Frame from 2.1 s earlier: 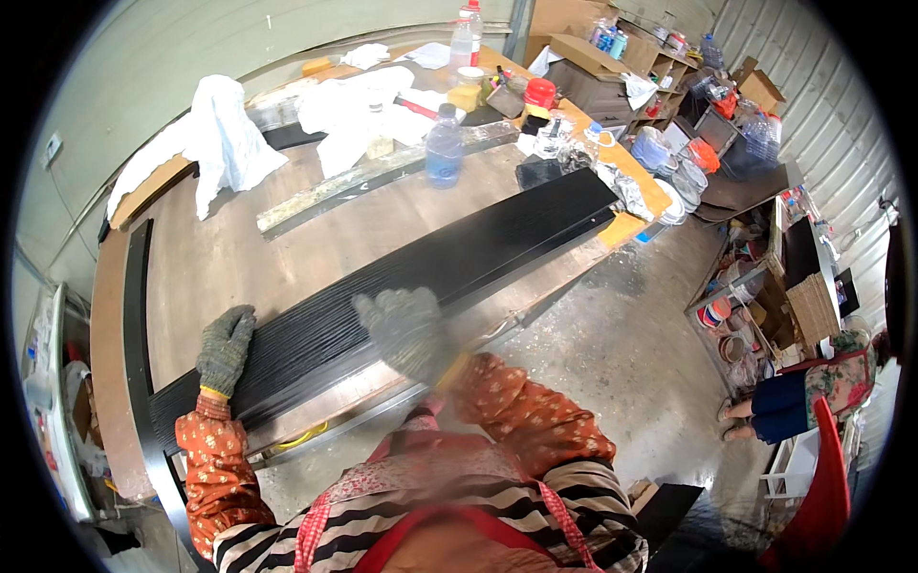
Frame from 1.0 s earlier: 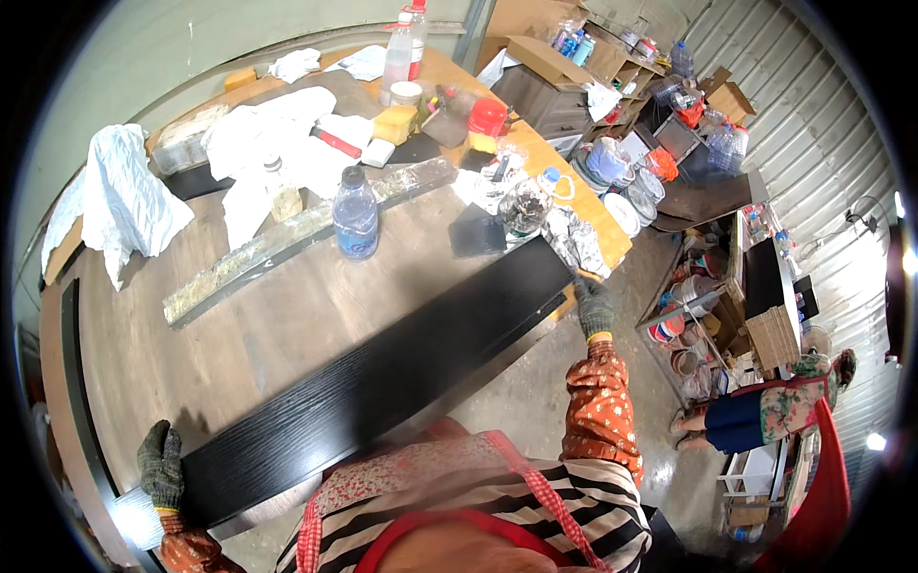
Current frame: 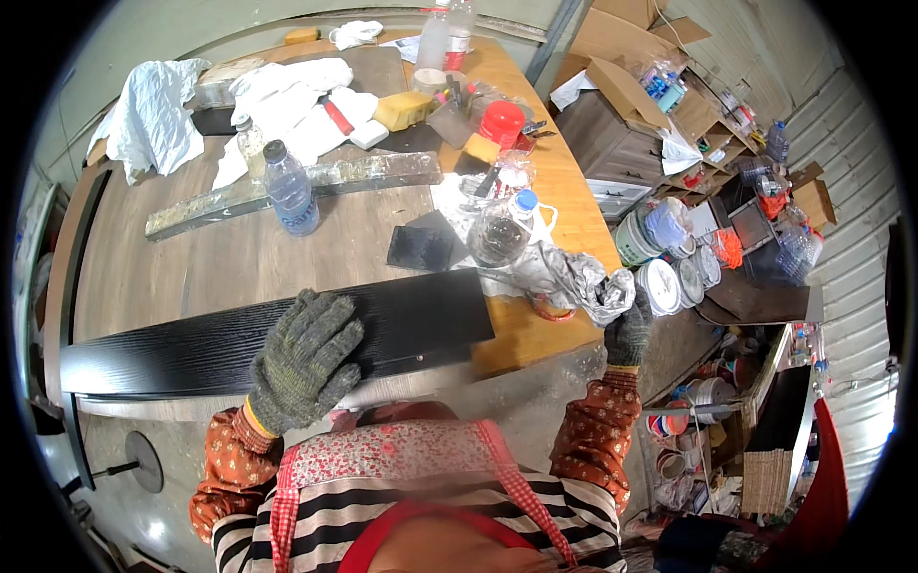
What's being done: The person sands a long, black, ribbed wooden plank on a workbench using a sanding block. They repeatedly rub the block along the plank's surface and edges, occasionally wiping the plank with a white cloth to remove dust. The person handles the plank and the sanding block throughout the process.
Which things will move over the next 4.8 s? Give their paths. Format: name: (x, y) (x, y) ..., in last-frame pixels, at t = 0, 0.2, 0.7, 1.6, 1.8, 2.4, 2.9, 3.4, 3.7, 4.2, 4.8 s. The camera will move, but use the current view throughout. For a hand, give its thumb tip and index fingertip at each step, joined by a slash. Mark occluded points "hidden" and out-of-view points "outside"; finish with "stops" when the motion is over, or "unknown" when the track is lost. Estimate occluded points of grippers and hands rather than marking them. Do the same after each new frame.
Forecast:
long black ribbed plank: (265, 341) (262, 343) (187, 363) (136, 357) (132, 351) (150, 354) (137, 356) (158, 355) (224, 332) (240, 357) (225, 336)
stained gray-white cloth: (577, 281) (610, 268) (423, 296) (170, 344) (150, 349) (78, 389) (158, 358) (127, 351) (182, 363) (459, 299) (406, 255)
left hand: (351, 373)/(358, 325) (362, 363)/(375, 320) (335, 336)/(317, 272) (197, 351)/(161, 315) (174, 347)/(150, 309) (57, 378)/(59, 369) (169, 331)/(163, 309) (132, 345)/(113, 316) (138, 343)/(124, 286) (181, 404)/(169, 323) (265, 364)/(263, 283)
right hand: (626, 294)/(625, 279) (671, 280)/(657, 256) (492, 255)/(462, 214) (211, 329)/(196, 320) (242, 310)/(240, 287) (250, 320)/(245, 298) (244, 321)/(239, 296) (185, 362)/(168, 304) (196, 386)/(191, 340) (485, 317)/(512, 307) (415, 273)/(436, 251)

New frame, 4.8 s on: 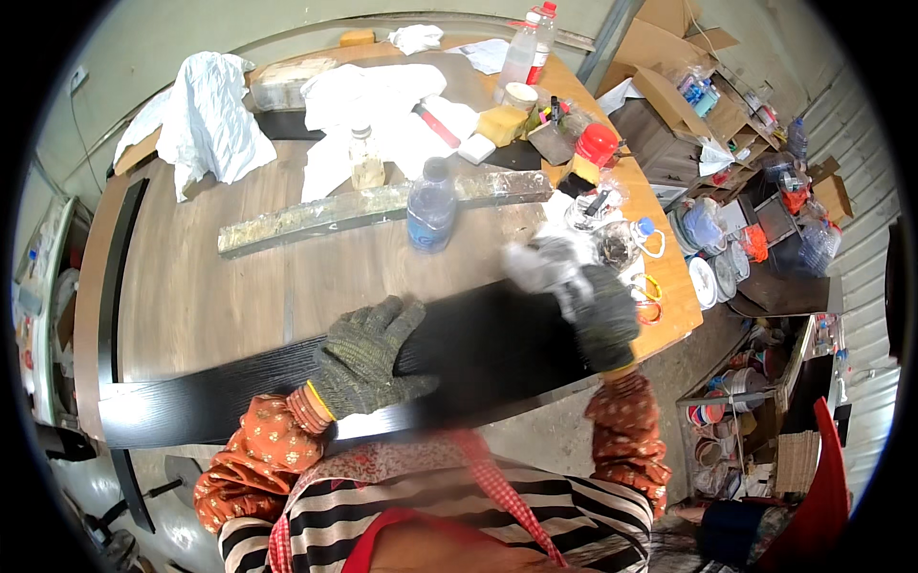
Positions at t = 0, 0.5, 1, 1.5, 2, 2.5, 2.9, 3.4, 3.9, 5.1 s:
long black ribbed plank: (380, 365) (359, 378) (355, 385) (382, 369) (387, 372) (413, 364) (410, 363) (462, 369) (480, 373) (288, 390)
stained gray-white cloth: (549, 272) (506, 164) (492, 198) stops
dark sanding block: (551, 263) (551, 263) (538, 252) (584, 256) (508, 302) (591, 281) (625, 275) (624, 313) (635, 353) (527, 405)
left hand: (427, 389)/(420, 305) (440, 414)/(440, 338) (426, 411)/(436, 334) (378, 418)/(365, 330) (382, 407)/(362, 318) (380, 407)/(359, 336) (381, 407)/(361, 336) (400, 412)/(390, 334) (389, 411)/(389, 339) (136, 388)/(115, 383)
right hand: (564, 290)/(580, 269) (532, 135)/(561, 108) (550, 281)/(541, 229) (620, 244)/(591, 227) (495, 317)/(508, 290) (583, 292)/(605, 253) (614, 292)/(635, 257) (616, 330)/(633, 298) (613, 362)/(653, 346) (527, 423)/(541, 382)

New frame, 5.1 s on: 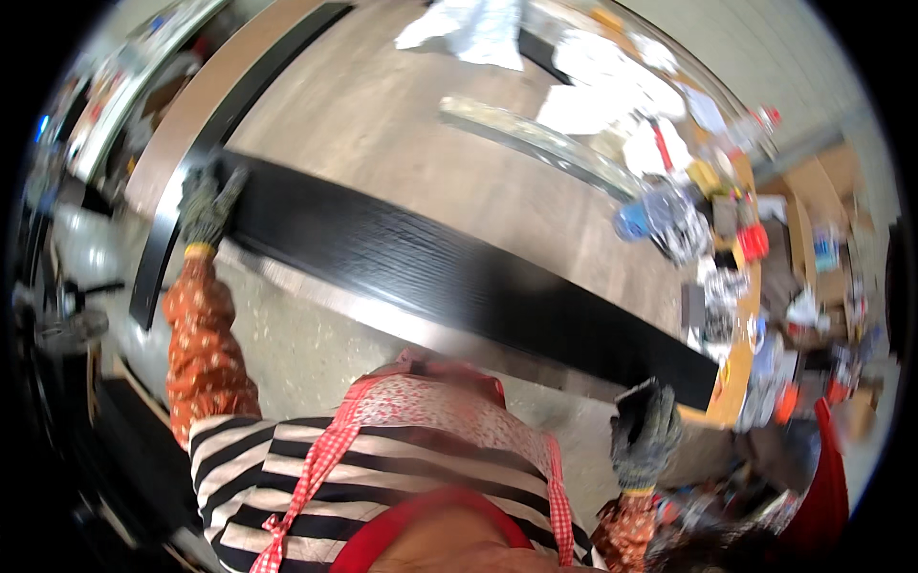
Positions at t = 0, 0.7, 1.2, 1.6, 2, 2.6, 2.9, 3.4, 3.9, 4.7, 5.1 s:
long black ribbed plank: (445, 275) (307, 202) (259, 218) (321, 197) (332, 191) (393, 294) (478, 258) (542, 276) (528, 283) (511, 296) (558, 303)
dark sanding block: (635, 404) (318, 261) (196, 219) (207, 170) (254, 124) (386, 149) (576, 207) (506, 228) (640, 281) (615, 276) (715, 398)
left hand: (240, 178)/(214, 161) (221, 176)/(228, 165) (171, 153)/(181, 137) (361, 239)/(375, 216) (391, 252)/(397, 181) (251, 277)/(285, 240) (321, 204)/(331, 170) (358, 270)/(410, 181) (353, 289)/(383, 179) (344, 280)/(368, 175) (374, 295)/(427, 203)
right hand: (620, 419)/(658, 391) (325, 294)/(317, 248) (200, 216)/(192, 189) (202, 185)/(210, 135) (240, 146)/(256, 104) (350, 176)/(418, 109) (527, 226)/(620, 195) (475, 246)/(541, 200) (611, 298)/(632, 270) (610, 303)/(623, 269) (712, 390)/(734, 395)

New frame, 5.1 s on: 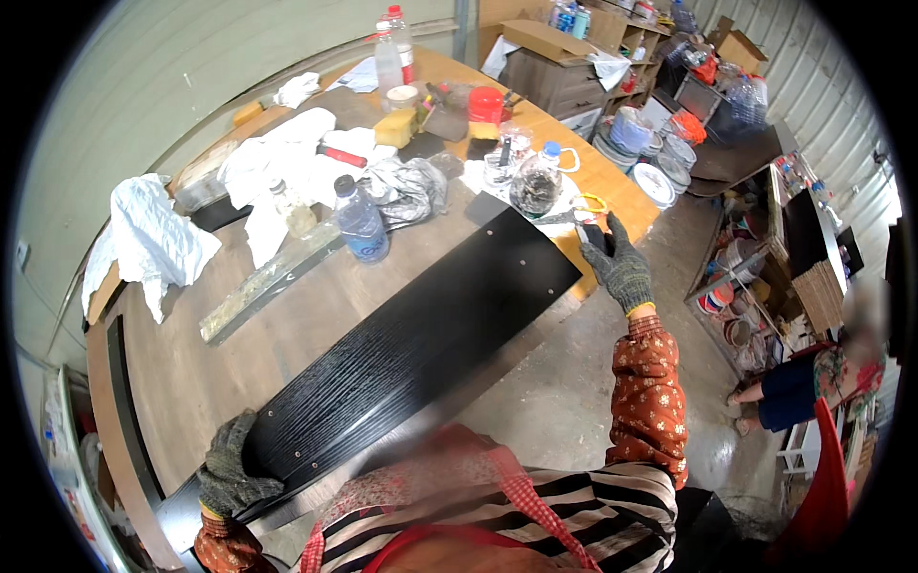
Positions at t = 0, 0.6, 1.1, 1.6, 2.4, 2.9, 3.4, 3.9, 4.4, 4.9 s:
long black ribbed plank: (390, 358) (422, 341) (427, 347) (424, 350) (406, 373) (330, 412) (250, 455) (248, 469) (235, 452) (235, 452)
dark sanding block: (595, 241) (534, 205) (596, 258) (534, 317) (544, 313) (448, 378) (279, 478) (200, 527) (175, 479) (168, 466)
left hand: (290, 487)/(254, 410) (375, 442)/(351, 370) (385, 440)/(345, 367) (399, 441)/(355, 363) (382, 411)/(359, 365) (234, 499)/(216, 495) (232, 529)/(214, 529) (292, 518)/(273, 509) (265, 477)/(242, 468) (266, 487)/(243, 471)
right hand: (580, 244)/(610, 214) (524, 217)/(530, 179) (587, 283)/(601, 233) (547, 338)/(550, 295) (555, 334)/(544, 299) (462, 393)/(438, 379) (306, 488)/(269, 482) (203, 529)/(174, 514) (186, 492)/(155, 467) (178, 486)/(152, 454)

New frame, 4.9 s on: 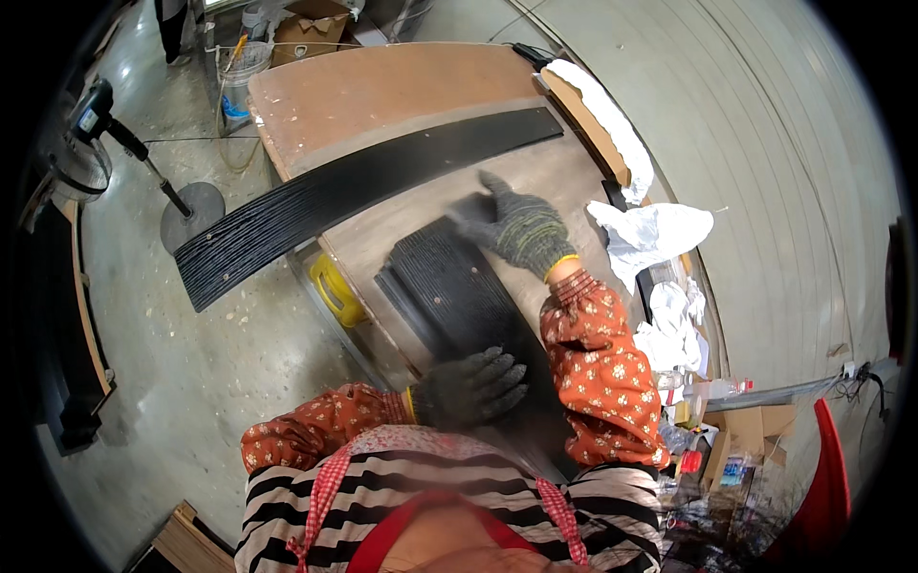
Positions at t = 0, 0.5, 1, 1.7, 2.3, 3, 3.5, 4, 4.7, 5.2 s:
long black ribbed plank: (485, 327) (513, 390) (535, 433) (559, 467) (529, 431) (486, 362) (487, 349) (509, 412) (483, 359) (465, 348)
stained gray-white cloth: (665, 451) (665, 451) (665, 451) (665, 451) (682, 451) (549, 437) (467, 208) (507, 339) (463, 250) (388, 189)
dark sanding block: (473, 212) (550, 360) (638, 516) (653, 495) hidden hidden hidden hidden hidden hidden
left hand: (491, 406)/(520, 386) (476, 405)/(501, 385) (459, 402)/(487, 373) (489, 433)/(514, 399) (442, 408)/(447, 376) (387, 236)/(356, 201) (389, 245)/(372, 209) (493, 351)/(487, 271) (480, 293)/(478, 248) (404, 249)/(407, 207)
right hand: (449, 227)/(478, 175) (540, 382)/(562, 335) (627, 513)/(652, 506) (648, 489)/(671, 488) (661, 444)/(673, 439) (558, 458)/(550, 444) (487, 217)/(487, 200) (535, 326)/(522, 285) (498, 379)/(513, 337) (489, 383)/(503, 340)

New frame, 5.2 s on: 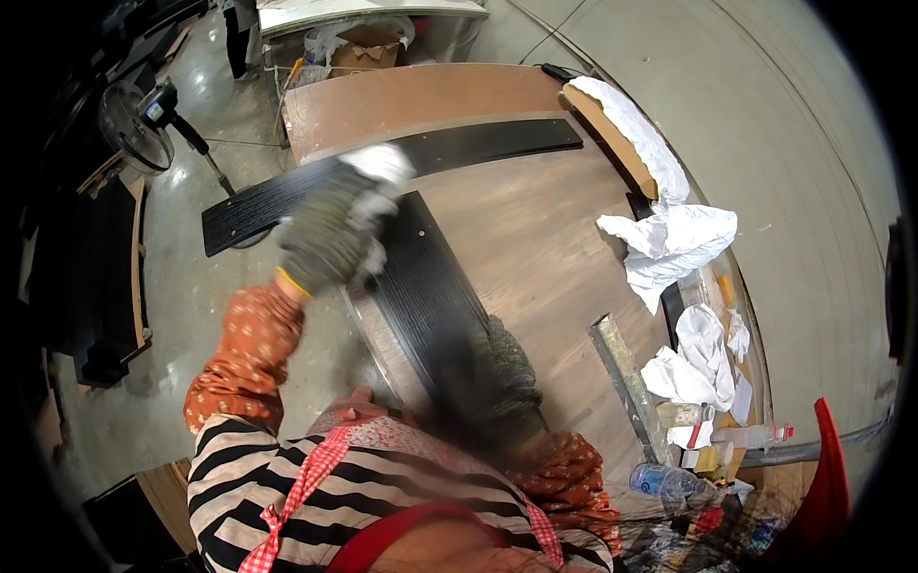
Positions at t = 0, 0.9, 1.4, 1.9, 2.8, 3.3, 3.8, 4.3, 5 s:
long black ribbed plank: (452, 344) (463, 360) (467, 361) (439, 323) (463, 407) (503, 421) (447, 376) (462, 343) (469, 341)
stained gray-white cloth: (370, 186) (439, 225) (441, 277) (522, 375) (426, 283) (448, 313) (408, 259) (481, 209) (478, 183)
left hand: (376, 234)/(380, 199) (471, 257)/(454, 228) (414, 303)/(432, 264) (479, 387)/(510, 338) (380, 239)/(389, 213) (359, 217)/(368, 199) (380, 244)/(386, 222) (398, 267)/(388, 217) (409, 319)/(419, 294)
right hand: (449, 369)/(468, 329) (451, 411)/(440, 394) (441, 422)/(439, 401) (430, 427)/(425, 391) (430, 287)/(447, 272) (457, 321)/(480, 294) (428, 247)/(441, 230) (496, 192)/(517, 178) (475, 184)/(490, 174)

